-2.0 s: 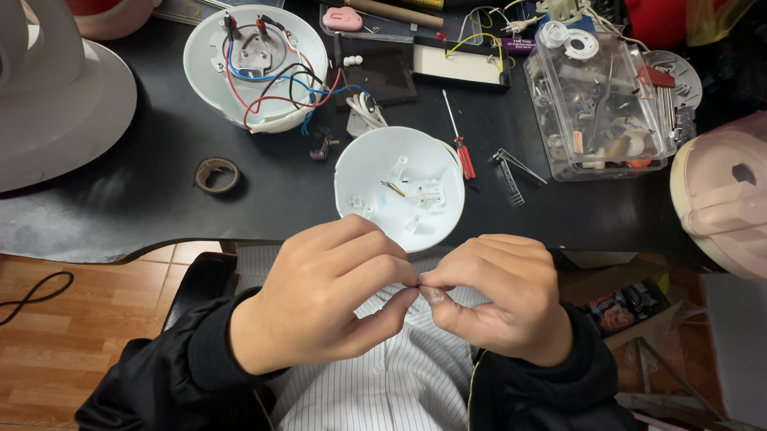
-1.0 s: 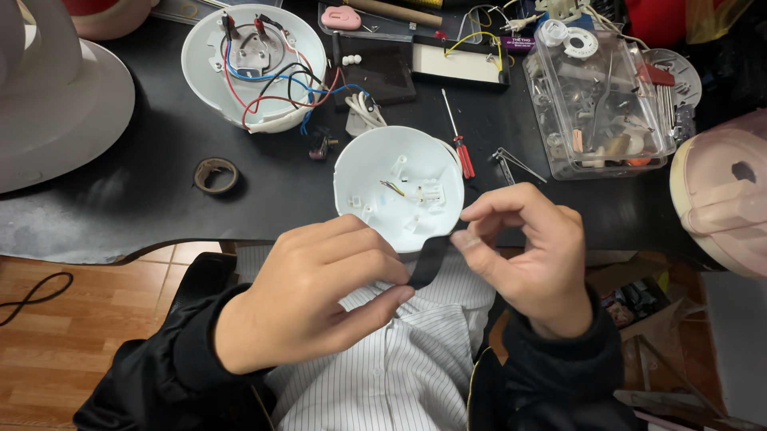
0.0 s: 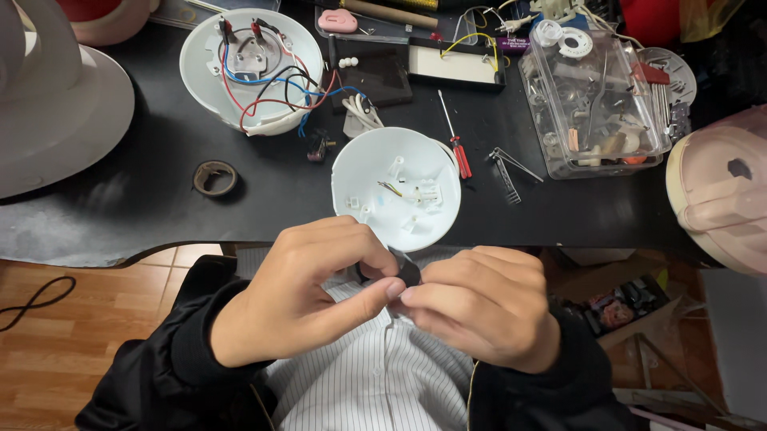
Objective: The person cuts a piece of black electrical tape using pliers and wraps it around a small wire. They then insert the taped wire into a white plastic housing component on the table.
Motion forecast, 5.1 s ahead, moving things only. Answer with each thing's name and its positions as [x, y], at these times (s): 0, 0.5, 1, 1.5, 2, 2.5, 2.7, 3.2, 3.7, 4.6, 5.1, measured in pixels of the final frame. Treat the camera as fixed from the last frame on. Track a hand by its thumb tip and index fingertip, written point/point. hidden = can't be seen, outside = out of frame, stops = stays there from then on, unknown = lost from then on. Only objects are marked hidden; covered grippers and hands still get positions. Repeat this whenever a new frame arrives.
black electrical tape strip: [405, 271] [413, 267] [417, 294] [413, 287] [412, 285] [366, 270] [369, 264] [367, 257] [367, 259] stops
metal nail clipper: [507, 171] [507, 171] [507, 171] [507, 171] [507, 171] [507, 171] [501, 165] [516, 168] [437, 242] [422, 245] [417, 246]
left hand: [400, 283]/[387, 288] [413, 302]/[393, 279] [414, 293]/[408, 287] [410, 285]/[404, 286] [409, 278]/[398, 283] [399, 262]/[388, 266] [401, 261]/[389, 259] [394, 252]/[390, 249] [399, 255]/[390, 256] [403, 258]/[392, 259] [404, 258]/[391, 258]
right hand: [400, 303]/[411, 293] [424, 298]/[424, 286] [422, 295]/[430, 294] [417, 287]/[423, 284] [421, 294]/[426, 282] [502, 195]/[524, 181] [509, 184]/[516, 184] [546, 169]/[529, 190] [492, 269]/[474, 261] [465, 281]/[461, 267] [454, 280]/[457, 256]

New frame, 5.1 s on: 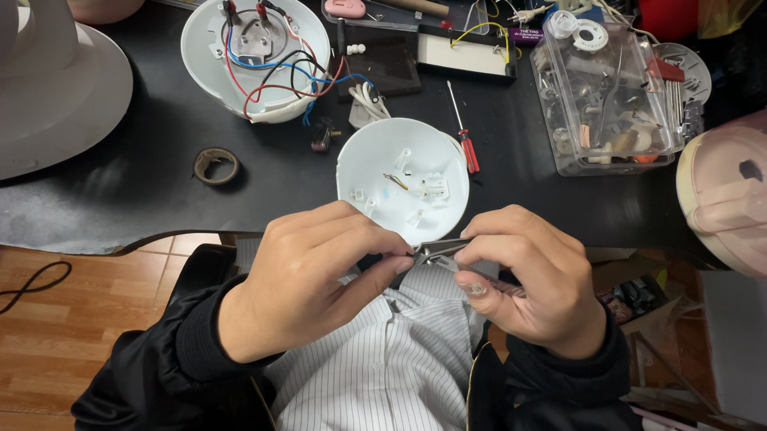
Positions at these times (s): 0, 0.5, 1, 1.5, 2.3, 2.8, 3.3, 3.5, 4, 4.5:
black electrical tape strip: [373, 260] [374, 257] [400, 260] [400, 260] [400, 259] [401, 266] [403, 265] [406, 259] [419, 268] [418, 266]
metal nail clipper: [453, 251] [452, 246] [446, 242] [445, 241] [443, 240] [536, 168] [519, 171] [528, 185] stops
left hand: [412, 254]/[399, 255] [411, 246]/[395, 246] [409, 242]/[397, 237] [408, 241]/[398, 236] [405, 238]/[393, 235] [404, 246]/[392, 249] [401, 247]/[391, 252] [405, 242]/[396, 244] [418, 257]/[412, 258] [415, 255]/[409, 255]
right hand: [463, 278]/[465, 254] [456, 275]/[473, 248] [448, 266]/[468, 252] [442, 258]/[477, 262] [449, 271]/[470, 255] [534, 180]/[548, 166] [524, 183]/[525, 163] [477, 185]/[484, 168] [434, 252]/[436, 254] [430, 256]/[433, 258]

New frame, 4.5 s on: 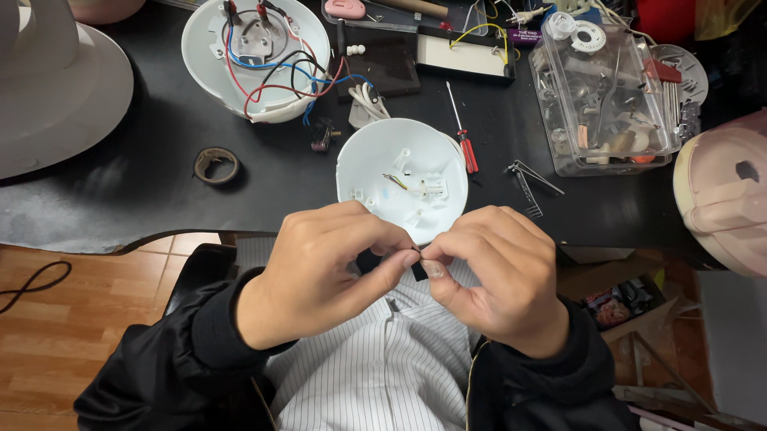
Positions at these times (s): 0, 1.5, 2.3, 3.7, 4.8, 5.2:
black electrical tape strip: [417, 263] [404, 254] [398, 255] [415, 227] [409, 246] [402, 240]
left hand: [414, 252]/[408, 253] [394, 233]/[389, 242] [384, 220]/[379, 232] [360, 193]/[357, 146] [408, 250]/[395, 263] [401, 243]/[387, 259]
right hand: [429, 254]/[432, 256] [430, 289]/[423, 269] [427, 299]/[418, 278] [455, 271]/[454, 258] [442, 262]/[442, 256] [437, 270]/[437, 260]

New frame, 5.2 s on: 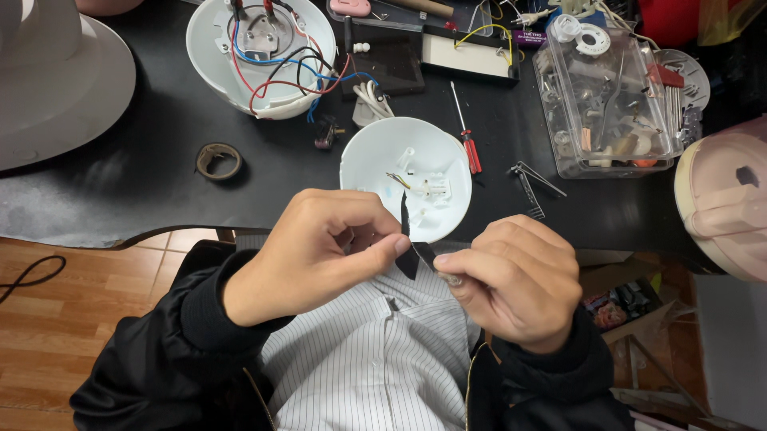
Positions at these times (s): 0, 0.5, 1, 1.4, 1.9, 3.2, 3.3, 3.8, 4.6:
black electrical tape strip: [407, 239] [404, 234] [398, 225] [395, 220] [391, 215] [381, 198] [381, 198] [374, 187] [348, 193]
torn-off narrow black tape strip: hidden hidden hidden hidden hidden hidden hidden [411, 333] [459, 286]
left hand: [406, 242]/[391, 258] [402, 233]/[388, 253] [402, 228]/[387, 246] [399, 226]/[386, 240] [395, 218]/[381, 234] [385, 204]/[370, 224] [384, 203]/[370, 223] [379, 195]/[367, 212] [344, 223]/[329, 217]
right hand: [443, 270]/[442, 260] [437, 284]/[430, 273] [437, 292]/[431, 283] [448, 282]/[440, 285] [451, 291]/[438, 292] [449, 317]/[432, 314] [449, 317]/[432, 314] [450, 354]/[437, 342] [482, 316]/[479, 289]

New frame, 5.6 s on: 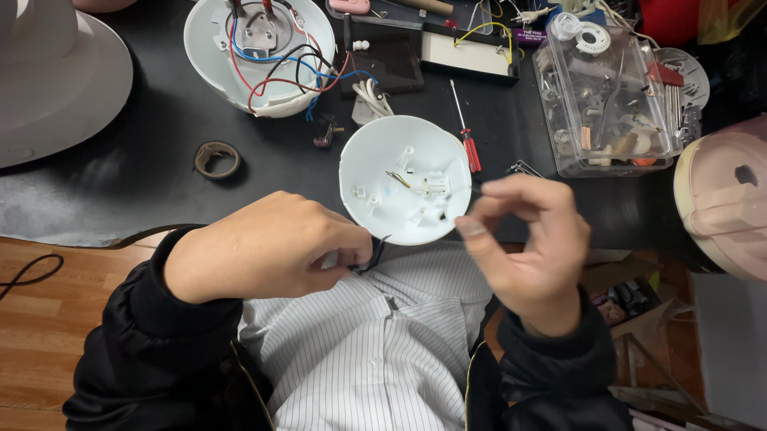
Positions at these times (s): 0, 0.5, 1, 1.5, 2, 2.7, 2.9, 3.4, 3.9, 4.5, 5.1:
torn-off narrow black tape strip: [460, 195] [388, 191] [393, 209] [411, 216] [405, 219] [395, 211] [393, 210] [401, 213] [428, 179] [371, 193] [371, 201]
left hand: [333, 268]/[345, 274] [340, 280]/[351, 280] [334, 264]/[346, 266] [321, 276]/[360, 245] [350, 249]/[344, 236] [378, 256]/[366, 259] [387, 256]/[378, 249] [377, 258]/[370, 261] [379, 245]/[371, 244] [375, 251]/[372, 252] [365, 244]/[367, 239]
right hand: [459, 218]/[495, 187] [396, 255]/[416, 192] [402, 259]/[419, 208] [414, 263]/[442, 217] [407, 267]/[429, 219] [401, 259]/[421, 214] [400, 259]/[419, 217] [401, 263]/[427, 215] [415, 235]/[457, 186] [381, 253]/[394, 194] [391, 242]/[386, 203]

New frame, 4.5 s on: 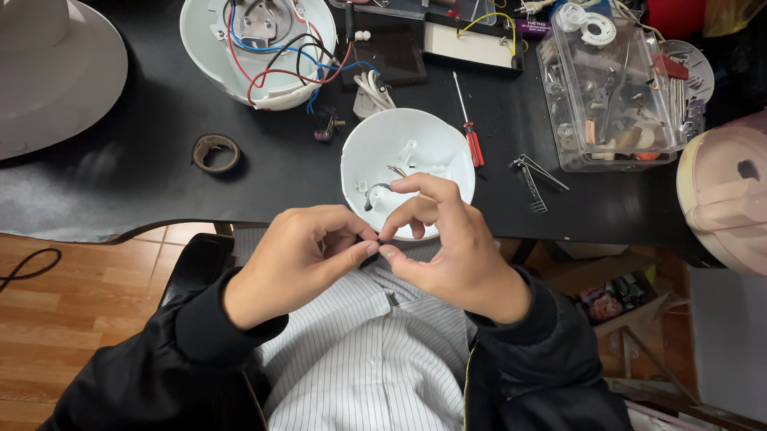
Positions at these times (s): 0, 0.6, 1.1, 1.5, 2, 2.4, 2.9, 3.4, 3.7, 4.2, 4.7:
black electrical tape strip: [374, 245] [373, 247] [371, 248] [373, 248] [369, 250] [368, 249] [365, 248] [361, 244] [357, 232] [373, 255] [393, 262]
torn-off narrow black tape strip: [375, 189] [375, 197] [376, 204] [376, 206] [374, 187] [370, 190] [364, 200] [392, 213] [422, 268] [413, 261] [407, 264]
left hand: [378, 248]/[375, 249] [368, 241]/[370, 236] [365, 249]/[372, 238] [364, 248]/[367, 245] [362, 236]/[365, 234] [360, 236]/[364, 232] [356, 234]/[358, 226] [357, 232]/[349, 214] [357, 227]/[360, 223] [390, 248]/[394, 242] [395, 259]/[402, 258]
right hand: [385, 249]/[399, 190] [395, 238]/[390, 199] [392, 243]/[392, 204] [389, 245]/[391, 205] [388, 238]/[391, 186] [384, 230]/[386, 188] [384, 224]/[376, 197] [402, 229]/[409, 205] [433, 259]/[426, 259] [430, 253]/[422, 253] [422, 261]/[412, 258]

